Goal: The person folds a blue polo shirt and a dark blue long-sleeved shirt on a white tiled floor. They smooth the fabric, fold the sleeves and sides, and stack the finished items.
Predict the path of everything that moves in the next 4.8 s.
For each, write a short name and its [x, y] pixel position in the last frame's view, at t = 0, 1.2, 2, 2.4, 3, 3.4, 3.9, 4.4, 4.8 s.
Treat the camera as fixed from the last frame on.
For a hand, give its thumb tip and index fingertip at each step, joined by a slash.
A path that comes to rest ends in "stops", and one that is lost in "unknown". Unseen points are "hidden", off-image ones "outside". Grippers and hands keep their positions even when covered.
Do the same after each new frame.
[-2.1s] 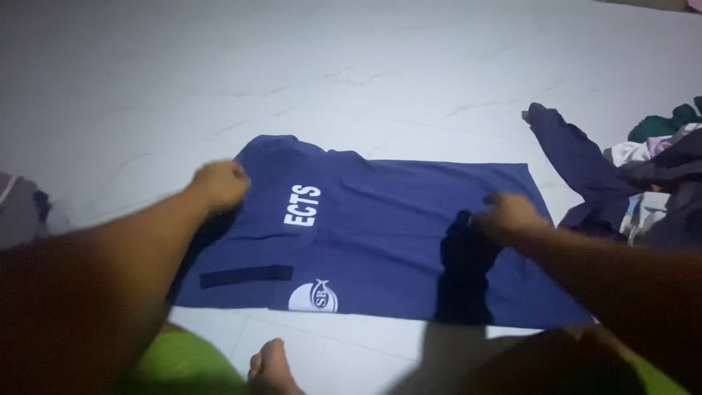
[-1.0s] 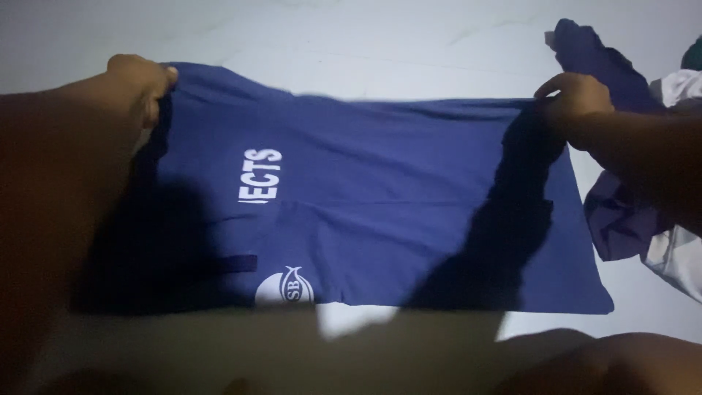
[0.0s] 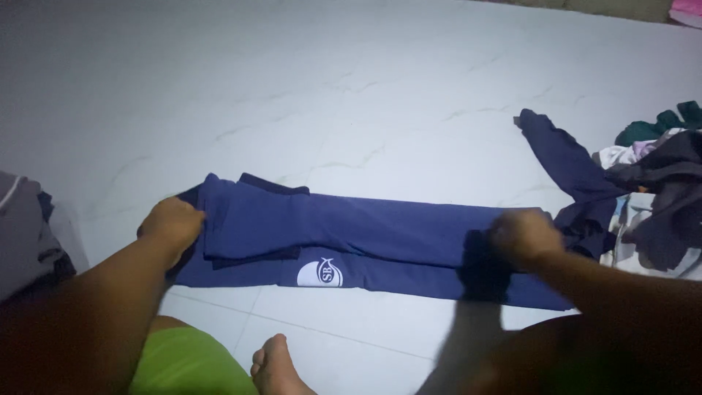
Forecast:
blue polo shirt: [367, 241] [321, 235] [326, 221] [355, 215] [359, 210] [356, 219] [372, 210] [346, 225] [346, 225]
left hand: [199, 216]/[193, 227] [237, 202]/[227, 185] [194, 262]/[194, 257] [218, 219]/[214, 212] [217, 232]/[206, 231] [200, 179]/[180, 167] [198, 166]/[195, 147] [219, 161]/[210, 145] [265, 215]/[263, 189]
right hand: [495, 237]/[496, 233] [310, 202]/[314, 177] [283, 257]/[281, 244] [293, 222]/[307, 203] [307, 226]/[299, 214] [276, 236]/[278, 198] [303, 208]/[314, 178] [360, 209]/[372, 183] [397, 226]/[408, 201]

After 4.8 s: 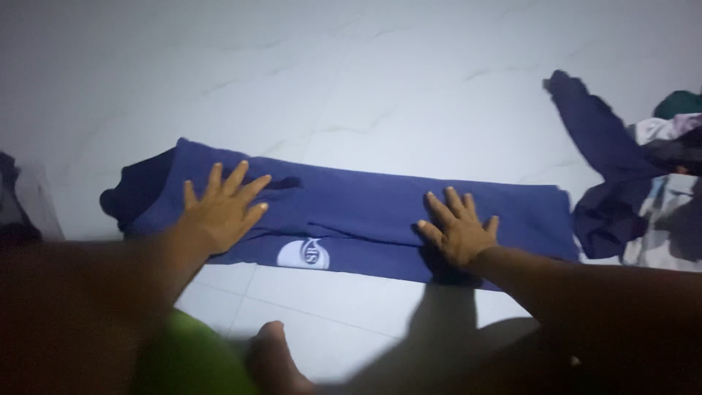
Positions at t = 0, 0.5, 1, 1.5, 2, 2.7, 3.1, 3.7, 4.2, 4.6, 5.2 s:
blue polo shirt: [356, 217] [356, 217] [377, 240] [425, 244] [425, 244] [414, 275] [439, 283] [401, 288] [325, 265] [324, 259] [326, 265]
left hand: [266, 209]/[264, 176] [342, 253]/[342, 216] [331, 243]/[336, 242] [388, 237]/[392, 203] [385, 262]/[384, 228] [463, 323]/[464, 278] [497, 324]/[493, 277] [493, 241]/[490, 248] [376, 229]/[369, 239] [365, 247]/[345, 228] [389, 292]/[375, 246]
right hand: [419, 223]/[432, 193] [518, 238]/[528, 209] [566, 261]/[564, 261] [520, 233]/[533, 200] [498, 257]/[512, 225] [555, 270]/[561, 281] [563, 261]/[553, 279] [545, 218]/[533, 218] [421, 261]/[433, 231] [459, 280]/[484, 261] [455, 272]/[476, 274]

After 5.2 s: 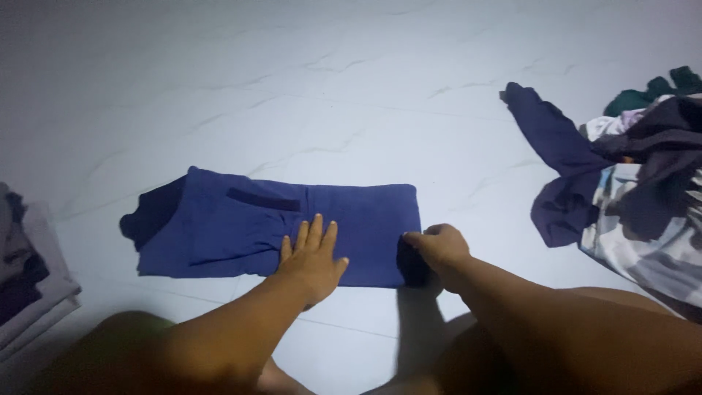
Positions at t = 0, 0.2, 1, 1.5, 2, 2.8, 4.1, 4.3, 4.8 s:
blue polo shirt: [283, 228] [285, 228] [353, 227] [332, 237] [303, 233] [317, 232] [375, 242] [369, 246] [359, 244]
left hand: [348, 257]/[334, 221] [351, 244]/[333, 215] [412, 186]/[411, 208] [322, 221]/[324, 231] [261, 228]/[247, 228] [319, 240]/[309, 208] [337, 255]/[340, 273] [340, 279]/[329, 283] [332, 178]/[322, 181]
right hand: [405, 235]/[428, 238] [405, 237]/[419, 250] [442, 144]/[446, 152] [370, 232]/[379, 202] [328, 265]/[328, 225] [345, 245]/[347, 206] [372, 328]/[348, 272] [367, 324]/[352, 285] [398, 182]/[406, 163]

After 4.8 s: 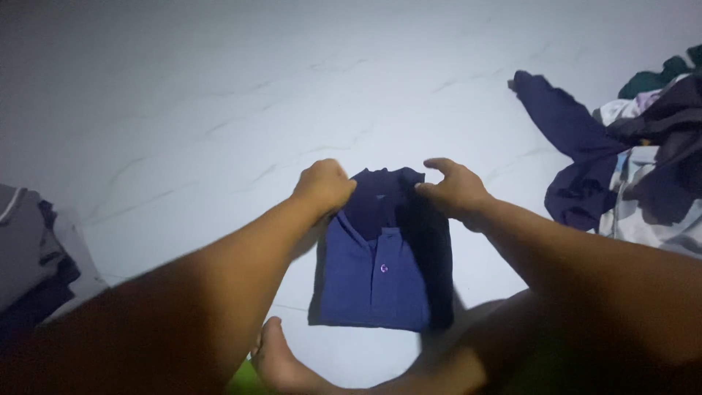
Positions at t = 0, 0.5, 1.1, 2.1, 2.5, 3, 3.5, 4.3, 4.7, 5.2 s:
blue polo shirt: [382, 255] [373, 252] [381, 241] [376, 242] [377, 239] [374, 246] [393, 254] [400, 269] [391, 266] [388, 264]
left hand: [351, 185]/[340, 189] [377, 174]/[363, 173] [340, 172]/[343, 176] [343, 155]/[342, 173] [338, 160]/[341, 173] [317, 156]/[324, 174] [400, 191]/[377, 178] [437, 229]/[413, 215] [360, 188]/[344, 185] [338, 181]/[356, 190]
right hand: [421, 188]/[428, 167] [396, 175]/[410, 182] [424, 171]/[425, 172] [422, 162]/[414, 183] [423, 156]/[412, 176] [431, 161]/[430, 177] [460, 184]/[445, 200] [462, 208]/[446, 217] [447, 218]/[471, 210] [429, 216]/[440, 223]

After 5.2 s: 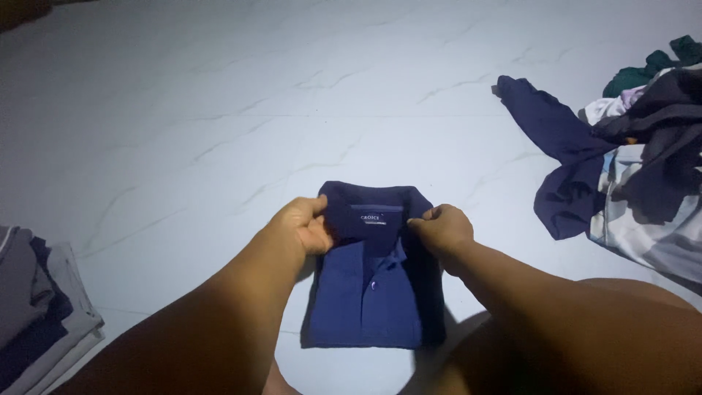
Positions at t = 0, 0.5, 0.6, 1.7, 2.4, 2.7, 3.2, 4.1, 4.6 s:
blue polo shirt: [373, 268] [370, 270] [371, 269] [373, 267] [375, 259] [380, 263] [380, 263] [372, 269] [336, 268]
left hand: [325, 194]/[343, 201] [337, 213]/[346, 218] [333, 220]/[329, 222] [370, 253]/[363, 245] [337, 182]/[326, 198] [318, 190]/[323, 196] [373, 211]/[344, 192] [303, 275]/[291, 288] [281, 272]/[342, 309]
right hand: [411, 221]/[423, 227] [414, 221]/[421, 218] [418, 222]/[425, 205] [401, 235]/[402, 205] [375, 247]/[399, 212] [375, 242]/[403, 207] [383, 225]/[409, 198] [400, 259]/[421, 267] [381, 246]/[379, 255]

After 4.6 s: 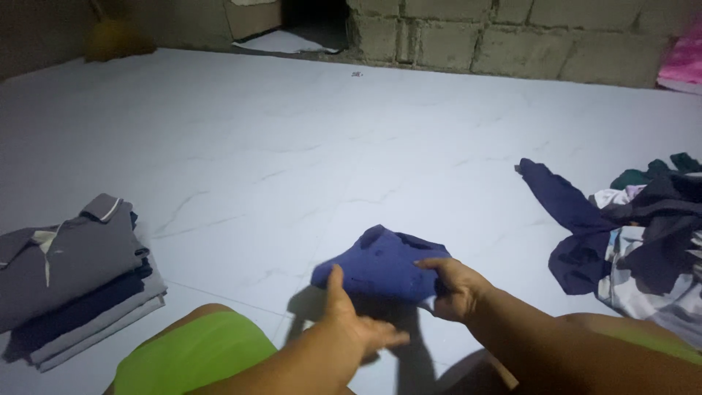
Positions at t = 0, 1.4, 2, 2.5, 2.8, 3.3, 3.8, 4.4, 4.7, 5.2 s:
blue polo shirt: [384, 267] outside [29, 268] [22, 268] [22, 268] hidden hidden hidden hidden hidden
dark gray-blue shirt: [660, 214] [660, 214] [660, 214] [660, 214] [660, 214] [660, 214] [660, 214] [660, 214] outside outside
left hand: [337, 266]/[374, 313] outside [80, 309]/[43, 292] [171, 258]/[202, 259] [362, 197]/[378, 207] [650, 216]/[645, 237] [654, 189]/[656, 211] [684, 141]/[692, 159] [628, 124]/[639, 141] [617, 129]/[613, 125]
right hand: [416, 261]/[411, 273] [228, 256]/[244, 266] [248, 258]/[261, 270] [313, 248]/[316, 254] [458, 219]/[445, 222] outside outside outside outside [626, 75]/[628, 67]

